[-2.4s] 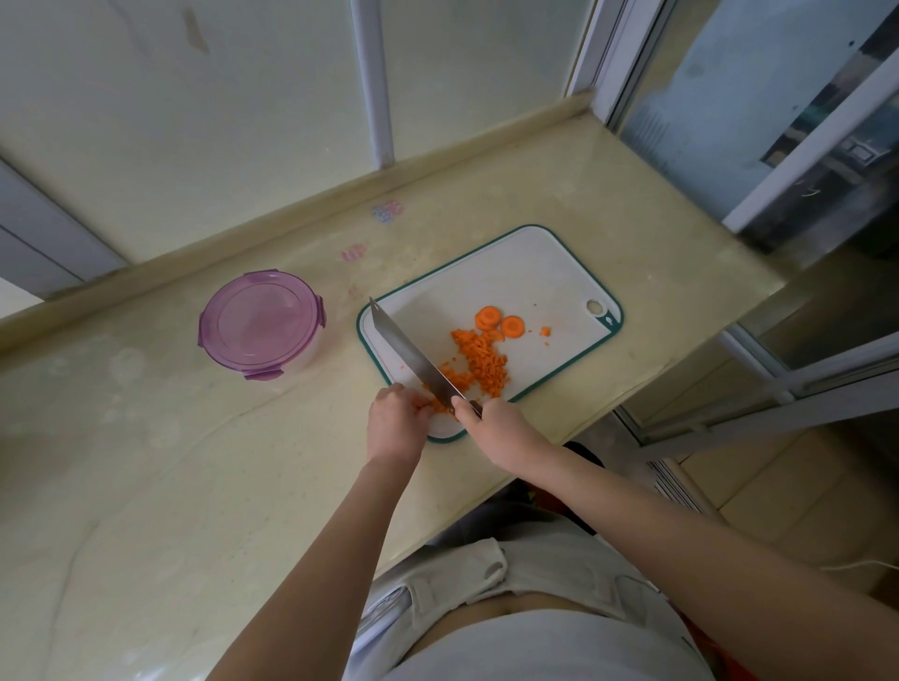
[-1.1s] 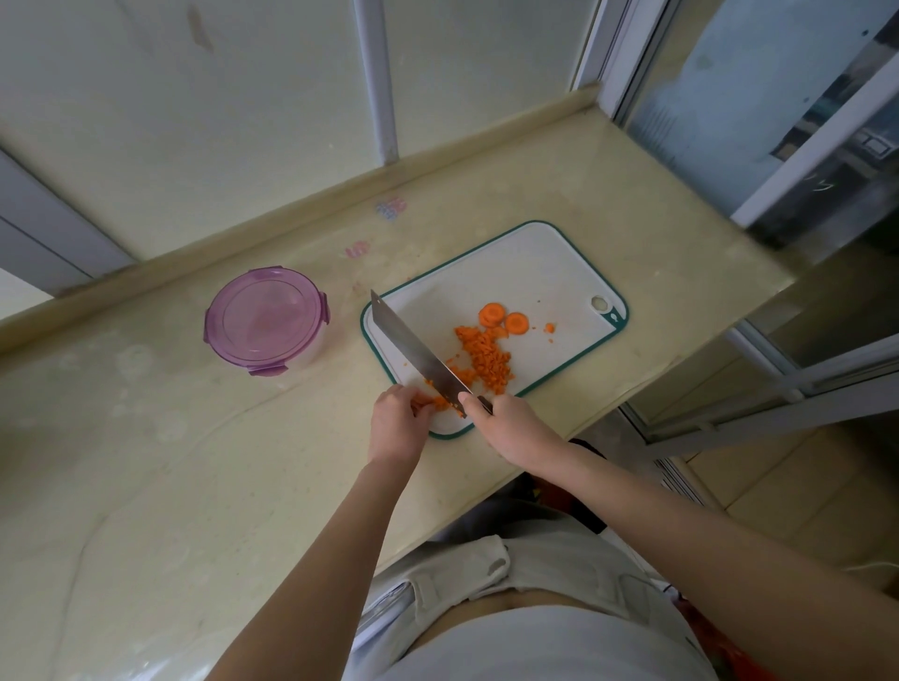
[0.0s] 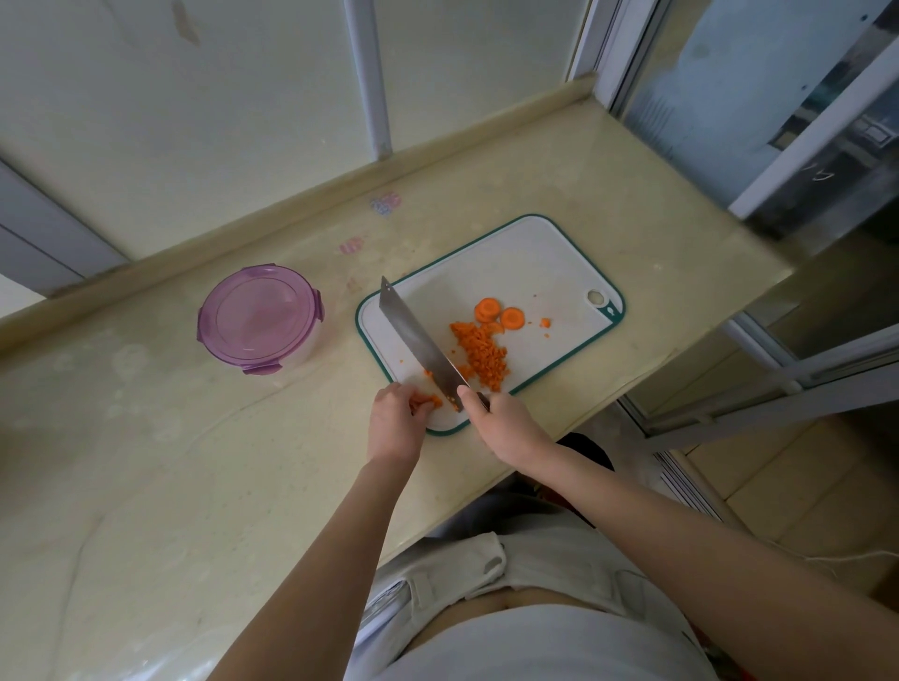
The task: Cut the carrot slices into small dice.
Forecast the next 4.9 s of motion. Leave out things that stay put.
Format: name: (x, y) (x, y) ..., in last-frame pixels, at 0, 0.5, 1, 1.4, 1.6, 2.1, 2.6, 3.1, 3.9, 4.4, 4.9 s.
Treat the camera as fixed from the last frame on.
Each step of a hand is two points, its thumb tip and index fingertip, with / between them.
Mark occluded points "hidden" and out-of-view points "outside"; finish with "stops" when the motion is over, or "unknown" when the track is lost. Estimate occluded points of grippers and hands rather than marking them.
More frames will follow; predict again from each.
steel kitchen knife: (426, 348) (417, 361) (414, 362) (421, 351) (429, 334) (512, 275) (531, 257) (541, 256) (551, 257) (552, 261) (510, 277)
bunch of carrot strips: (427, 400) (425, 399) (425, 400) (427, 399) (441, 392) (452, 387) stops
round carrot slices: (500, 313) (500, 313) (500, 313) (500, 313) (500, 313) (500, 313) (500, 313) (506, 316) (522, 316) (525, 320) (467, 308)
left hand: (428, 401)/(430, 403) (421, 402)/(429, 401) (425, 403)/(430, 403) (430, 403)/(432, 401) (431, 397)/(432, 396) (465, 325)/(460, 307) (494, 318)/(491, 297) (491, 325)/(484, 312) (523, 325)/(514, 308) (524, 325)/(515, 310) (474, 311)/(460, 302)
right hand: (457, 388)/(485, 428) (452, 398)/(484, 436) (448, 399)/(474, 439) (455, 385)/(485, 424) (465, 372)/(493, 410) (531, 318)/(546, 362) (547, 299)/(558, 339) (554, 299)/(565, 338) (563, 301)/(571, 339) (563, 307)/(571, 345) (529, 323)/(538, 365)

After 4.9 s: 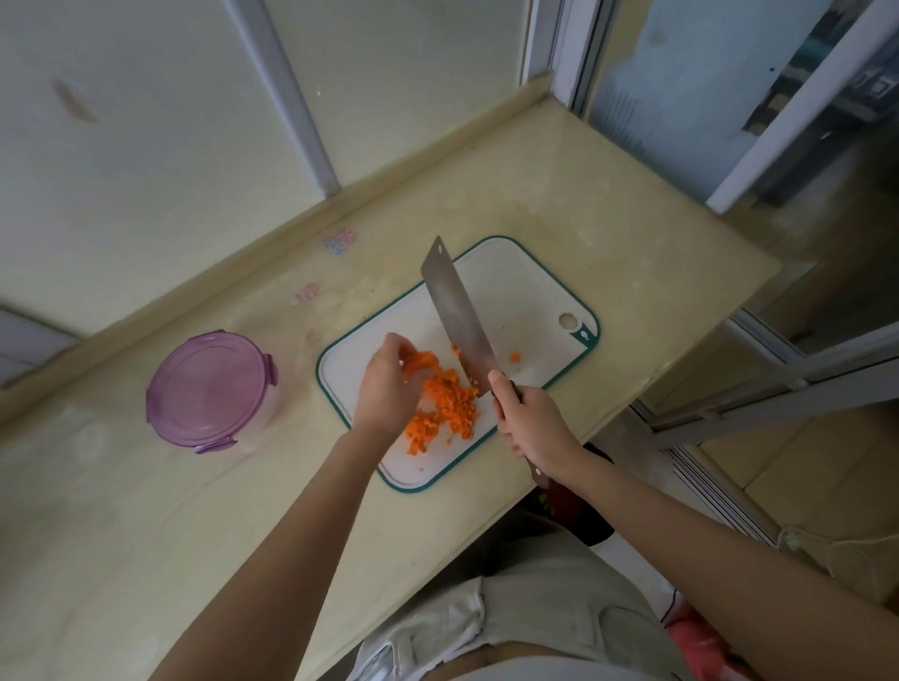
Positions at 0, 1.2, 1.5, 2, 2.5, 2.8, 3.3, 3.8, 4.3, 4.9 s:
steel kitchen knife: (462, 324) (428, 373) (408, 387) (403, 389) (399, 391) (401, 389) (406, 394) (394, 391) stops
round carrot slices: (419, 364) (404, 432) stops
left hand: (430, 361)/(414, 354) (418, 424)/(397, 417) (417, 434)/(388, 413) (408, 435)/(398, 414) (415, 425)/(400, 413) (411, 427)/(402, 417) stops
right hand: (488, 372)/(500, 417) (456, 404)/(473, 445) (436, 425)/(462, 470) (433, 427)/(462, 471) (430, 430)/(460, 474) (433, 429)/(460, 474) (439, 434)/(462, 481) (430, 425)/(458, 473) (425, 423)/(451, 469) (424, 430)/(445, 474)

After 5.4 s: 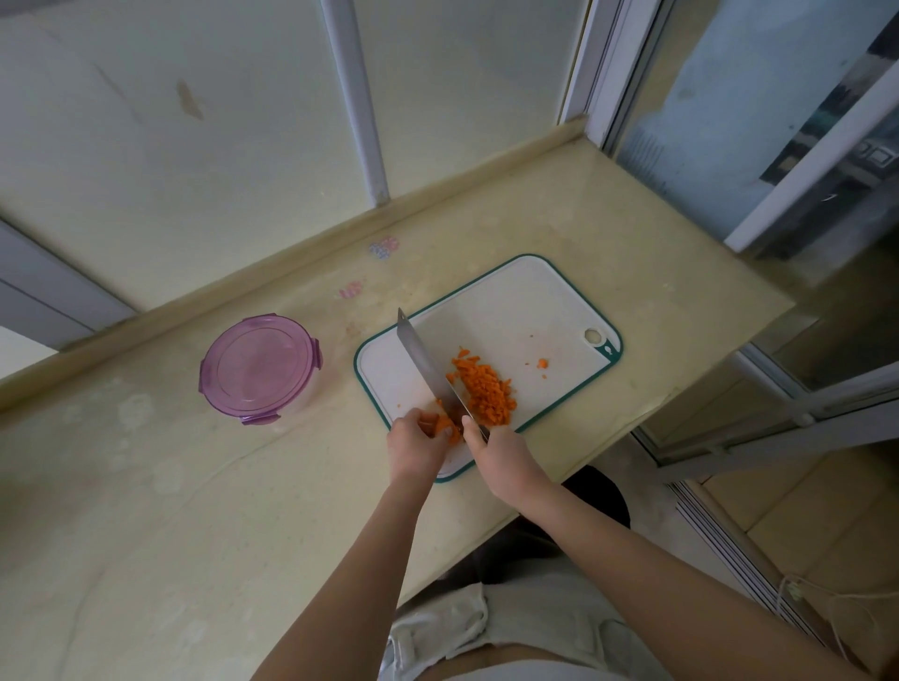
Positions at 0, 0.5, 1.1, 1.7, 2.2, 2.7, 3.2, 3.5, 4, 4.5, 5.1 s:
right hand: (463, 417)/(481, 460) (467, 415)/(487, 459) (471, 424)/(497, 470) (466, 415)/(491, 454) (461, 414)/(484, 457) (476, 412)/(500, 459) (472, 426)/(495, 476) (470, 422)/(491, 467) (461, 418)/(485, 463) (464, 408)/(492, 452) (467, 420)/(495, 465)

